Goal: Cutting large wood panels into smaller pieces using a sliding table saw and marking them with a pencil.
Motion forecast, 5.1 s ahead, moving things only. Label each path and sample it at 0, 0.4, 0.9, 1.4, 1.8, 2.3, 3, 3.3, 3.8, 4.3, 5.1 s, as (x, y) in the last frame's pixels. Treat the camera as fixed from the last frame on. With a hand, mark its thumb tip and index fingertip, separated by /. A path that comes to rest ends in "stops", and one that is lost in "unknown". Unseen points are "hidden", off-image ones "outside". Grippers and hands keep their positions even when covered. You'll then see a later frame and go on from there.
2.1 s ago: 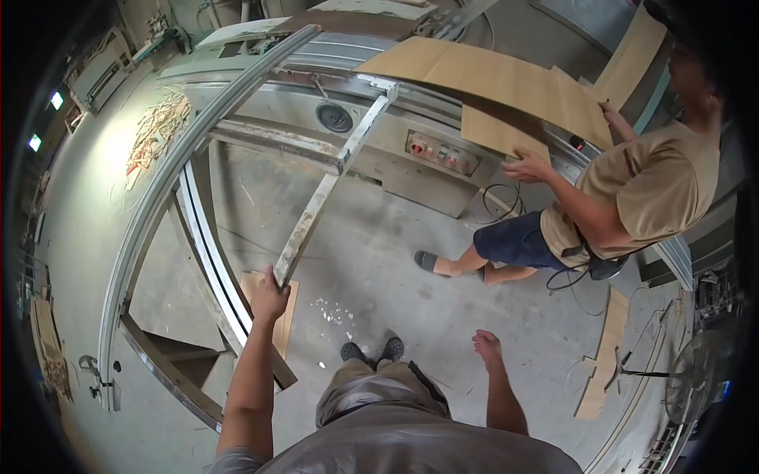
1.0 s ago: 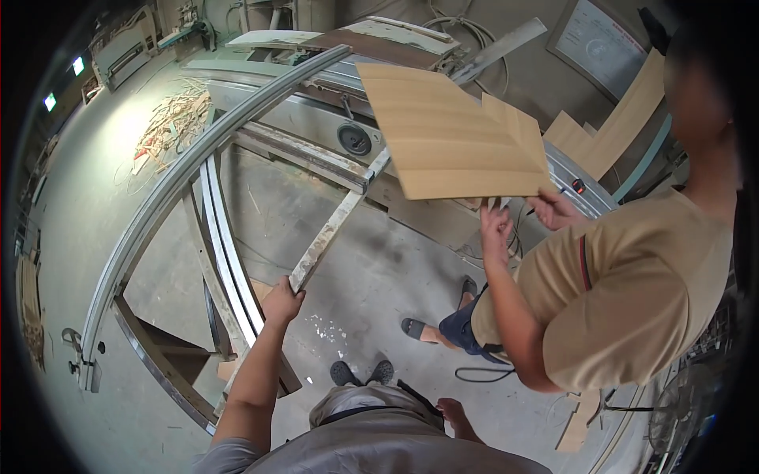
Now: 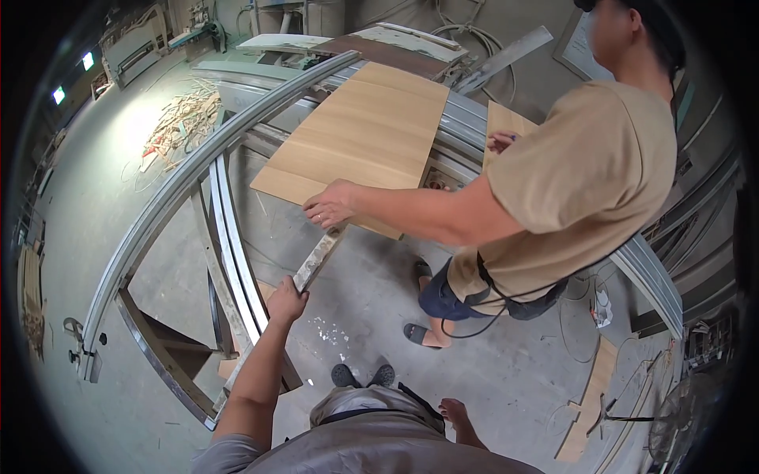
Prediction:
saw sliding table frame with aluminium fence: (221, 193) (221, 194) (222, 195) (222, 194) (222, 193) (208, 221) stops
left hand: (308, 294)/(290, 287) (308, 295)/(291, 286) (309, 295)/(292, 287) (310, 293)/(293, 284) (311, 297)/(295, 280) (344, 436)/(338, 425) outside outside outside outside (76, 327)/(80, 325)
right hand: (443, 402)/(441, 401) (443, 402)/(441, 402) (446, 402)/(444, 401) (440, 401)/(438, 401) (443, 403)/(442, 403) (447, 375)/(445, 375) (339, 428)/(341, 426) (284, 456)/(283, 450) (231, 441)/(236, 438) (142, 409)/(147, 407) (149, 400)/(154, 401)

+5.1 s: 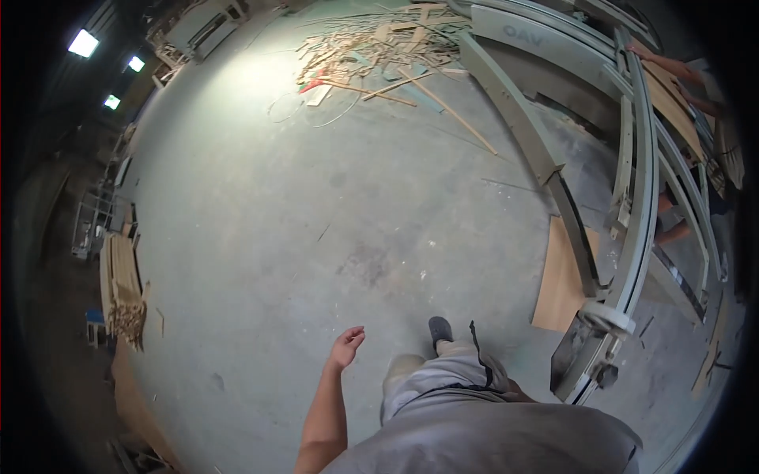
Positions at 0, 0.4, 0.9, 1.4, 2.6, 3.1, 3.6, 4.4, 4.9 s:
left hand: (365, 334)/(364, 327) (316, 305)/(319, 308) (333, 148)/(335, 150) (362, 108)/(363, 112) (432, 27)/(434, 29) outside outside outside outside
right hand: (494, 388)/(495, 386) (463, 334)/(461, 334) (449, 217)/(449, 217) (474, 131)/(476, 134) (471, 95)/(470, 98) (504, 69)/(506, 73) (468, 70)/(469, 72) (470, 81)/(472, 84) (483, 86)/(482, 90)

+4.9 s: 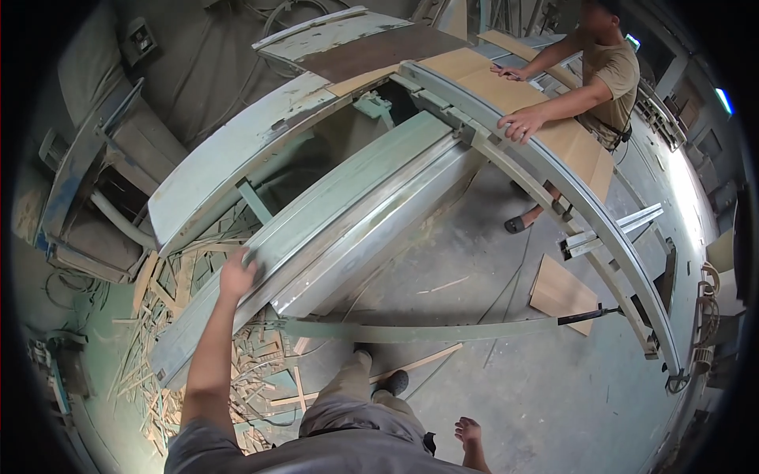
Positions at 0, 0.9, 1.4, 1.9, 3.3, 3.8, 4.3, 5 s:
triangular wood offcut: (356, 83) (352, 97) (316, 116) (241, 320) hidden hidden hidden hidden
left hand: (256, 260)/(248, 246) (338, 115)/(332, 106) (290, 151)/(287, 151) (222, 329)/(230, 330) (268, 426)/(273, 423) (290, 442)/(294, 440) (404, 411)/(406, 404) (362, 400)/(358, 394)
right hand: (462, 420)/(460, 418) (389, 456)/(389, 456) (386, 445)/(386, 444) (459, 420)/(457, 418) (426, 441)/(424, 434) (433, 461)/(432, 458) (478, 402)/(477, 400) (484, 423)/(480, 421)

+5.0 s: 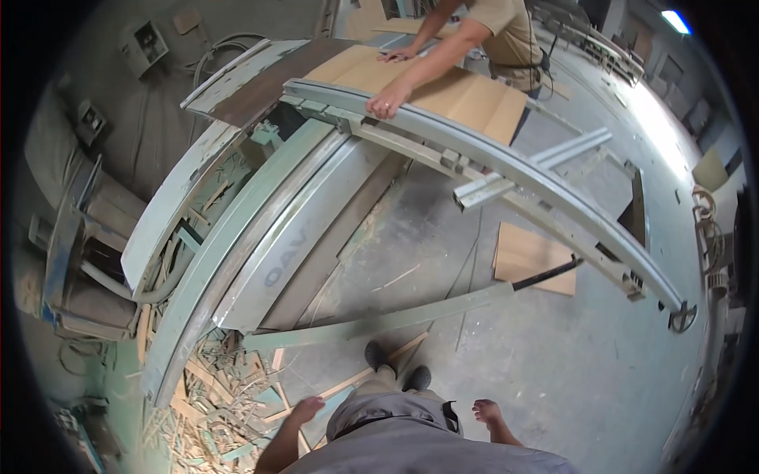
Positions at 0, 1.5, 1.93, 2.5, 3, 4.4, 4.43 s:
saw sliding table frame with aluminium fence: (504, 164) (473, 172) (471, 175) (466, 177) (458, 177) (467, 173) (466, 175)
left hand: (325, 404)/(321, 399) (313, 403)/(325, 388) (319, 408)/(333, 385) (329, 395)/(346, 375) (342, 385)/(360, 362) (348, 373)/(366, 353) (348, 374)/(367, 353)
right hand: (474, 406)/(469, 405) (537, 195)/(551, 185) (541, 199)/(554, 188) (544, 200)/(559, 189) (542, 204)/(563, 188) (531, 210)/(558, 188) (531, 210)/(558, 188)

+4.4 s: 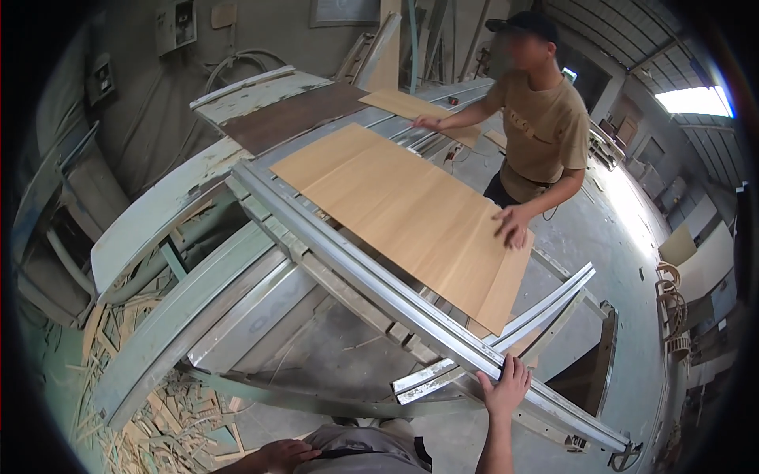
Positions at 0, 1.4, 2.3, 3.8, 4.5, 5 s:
saw sliding table frame with aluminium fence: (433, 326) (439, 321) (490, 298) stops
left hand: (303, 462)/(320, 452) (300, 470)/(310, 459) (251, 464)/(256, 452) (110, 336)/(108, 333) (356, 471)/(366, 460) (291, 448)/(295, 441)
right hand: (479, 374)/(510, 358) (476, 371)/(507, 357) (368, 441)/(372, 436) (330, 473)/(332, 471) outside outside

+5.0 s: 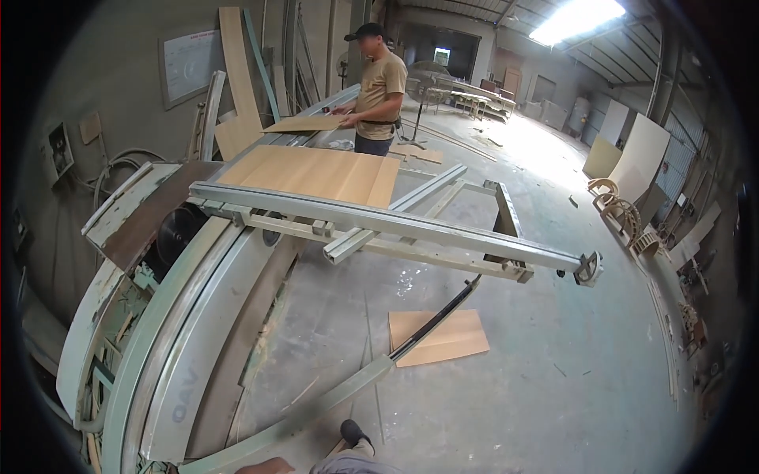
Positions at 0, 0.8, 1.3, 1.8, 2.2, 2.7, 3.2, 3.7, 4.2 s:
saw sliding table frame with aluminium fence: (385, 222) (385, 222) (360, 222) (352, 223) (359, 220) (358, 222) (357, 219) (357, 221) (351, 220)
left hand: (298, 470)/(299, 462) (331, 416)/(327, 413) (342, 442)/(332, 439) (440, 447)/(436, 443) (446, 433)/(440, 432) (453, 437)/(450, 437) (463, 471)/(460, 469) (447, 448)/(444, 444) (441, 447)/(435, 444)
right hand: outside/(459, 472) (455, 362)/(453, 361) (453, 220)/(456, 210) (445, 228)/(449, 221) stops

